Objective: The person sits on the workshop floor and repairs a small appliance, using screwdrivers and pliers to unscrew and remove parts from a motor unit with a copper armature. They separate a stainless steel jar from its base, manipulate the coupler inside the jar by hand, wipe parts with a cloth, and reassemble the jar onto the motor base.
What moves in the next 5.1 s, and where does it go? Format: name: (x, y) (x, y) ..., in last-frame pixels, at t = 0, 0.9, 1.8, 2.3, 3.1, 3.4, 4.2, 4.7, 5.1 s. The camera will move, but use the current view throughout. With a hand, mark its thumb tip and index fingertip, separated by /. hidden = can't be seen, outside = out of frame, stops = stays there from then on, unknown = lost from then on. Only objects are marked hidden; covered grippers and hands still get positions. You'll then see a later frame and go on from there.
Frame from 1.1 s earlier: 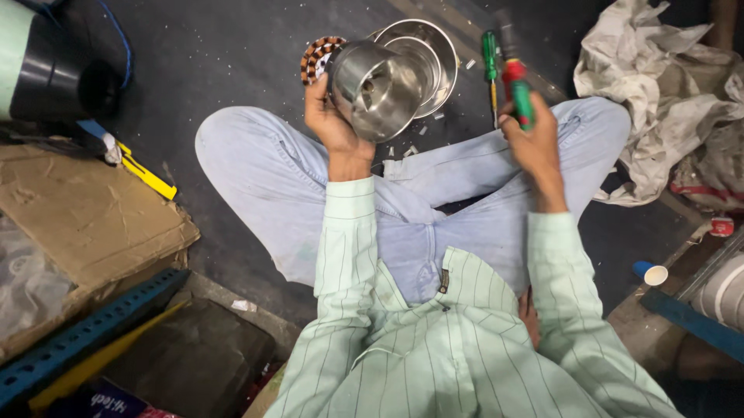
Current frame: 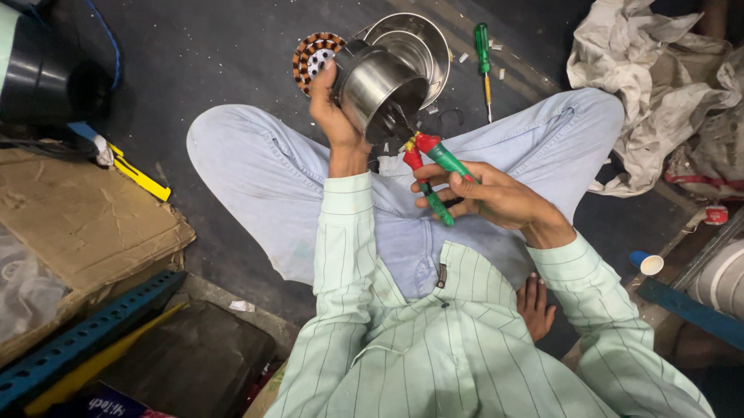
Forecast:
small stainless steel mixer jar with black base: (379, 92) (383, 104) (423, 147) (428, 134) (422, 106) (422, 105) (396, 52) (347, 46) (394, 55)
pliers with red and green handles: (423, 156) (426, 163) (491, 167) (495, 156) (486, 143) (485, 144) (471, 63) (506, 49) (478, 92)
left hand: (324, 66)/(350, 55) (334, 70)/(360, 70) (373, 138)/(390, 113) (382, 138)/(393, 100) (375, 99)/(380, 78) (376, 98)/(379, 78) (405, 85)/(332, 22) (324, 81)/(301, 22) (365, 89)/(348, 19)
right hand: (451, 178)/(419, 174) (446, 185)/(421, 192) (508, 199)/(486, 187) (528, 174)/(501, 185) (505, 168)/(495, 183) (499, 169)/(487, 179) (518, 80)/(494, 63) (504, 98)/(513, 70) (474, 106)/(486, 75)

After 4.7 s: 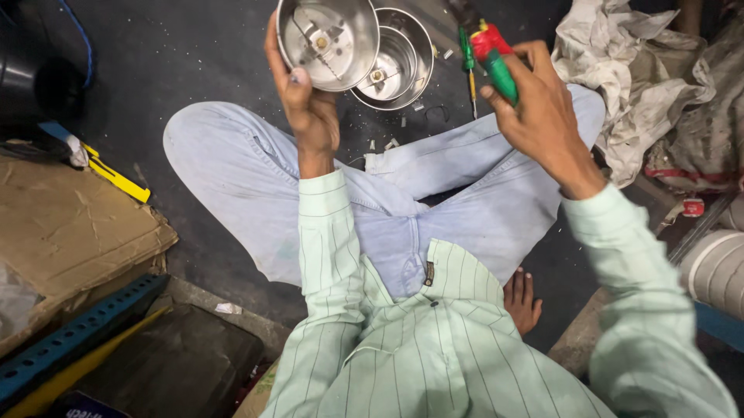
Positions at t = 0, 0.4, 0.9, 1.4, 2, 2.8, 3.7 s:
small stainless steel mixer jar with black base: (327, 41) (375, 50) (371, 51) (371, 54) (372, 58) (373, 60) (385, 54)
pliers with red and green handles: (487, 44) (461, 88) hidden hidden hidden hidden hidden
left hand: (303, 76)/(279, 17) (345, 85)/(327, 13) (355, 86)/(331, 14) (365, 87)/(335, 18) stops
right hand: (486, 94)/(495, 65) (457, 103)/(469, 71) (378, 123)/(398, 75) (385, 109)/(392, 49) (387, 99)/(395, 55) (389, 93)/(393, 51) (408, 108)/(425, 91)

